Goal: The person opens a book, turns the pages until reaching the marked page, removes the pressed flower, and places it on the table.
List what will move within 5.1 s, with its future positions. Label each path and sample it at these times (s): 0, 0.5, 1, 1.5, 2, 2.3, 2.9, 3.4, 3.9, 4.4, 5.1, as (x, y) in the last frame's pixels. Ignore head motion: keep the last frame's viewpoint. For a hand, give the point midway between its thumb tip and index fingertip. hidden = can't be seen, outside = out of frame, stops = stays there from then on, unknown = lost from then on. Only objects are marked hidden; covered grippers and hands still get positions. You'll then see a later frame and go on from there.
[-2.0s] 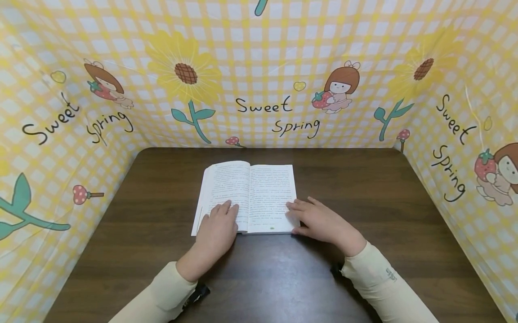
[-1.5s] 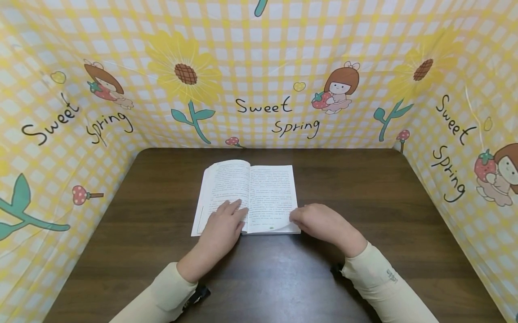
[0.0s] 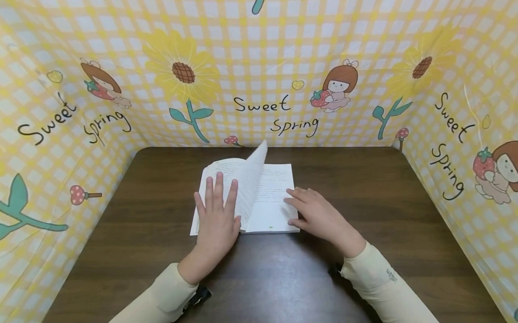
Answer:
left hand: (229, 200) (232, 210) (235, 216) (243, 225) (241, 218) (231, 200) (235, 207) (230, 215) (229, 217) stops
right hand: (278, 210) (280, 222) (287, 222) (279, 210) (275, 203) (280, 196) (283, 195) (284, 196) (282, 196) (280, 199) (275, 205)

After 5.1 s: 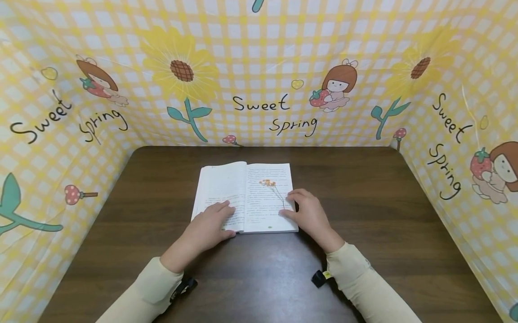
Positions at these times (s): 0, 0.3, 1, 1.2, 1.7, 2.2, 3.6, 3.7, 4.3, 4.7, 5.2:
pressed orange flower: (273, 188) (273, 187) (268, 192) (269, 192) (269, 189) (274, 183) (309, 181) stops
right hand: (274, 204) (277, 203) (282, 203) (283, 202) (285, 200) (290, 194) (319, 194) (320, 195) (321, 198) (321, 197) (317, 190)

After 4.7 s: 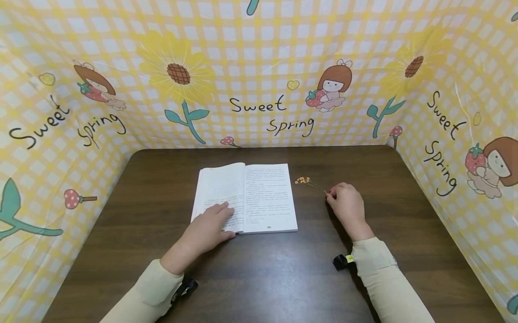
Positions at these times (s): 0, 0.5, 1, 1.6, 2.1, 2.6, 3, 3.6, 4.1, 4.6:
right hand: (319, 196) (315, 190) (305, 187) (296, 194) (293, 197) (292, 198) (293, 199) (294, 198) (295, 197) (299, 194)

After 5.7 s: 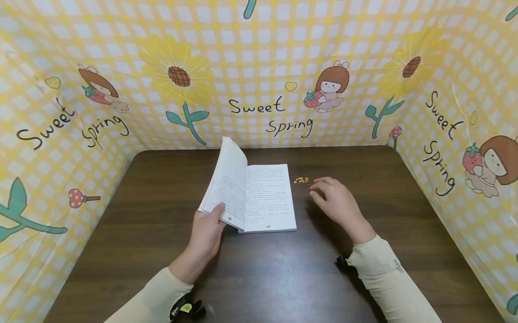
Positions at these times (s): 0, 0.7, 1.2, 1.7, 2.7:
paperback book with illustrated cover: (247, 193) (265, 192) (266, 193) stops
left hand: (216, 196) (249, 190) (267, 196) (281, 208) (284, 214)

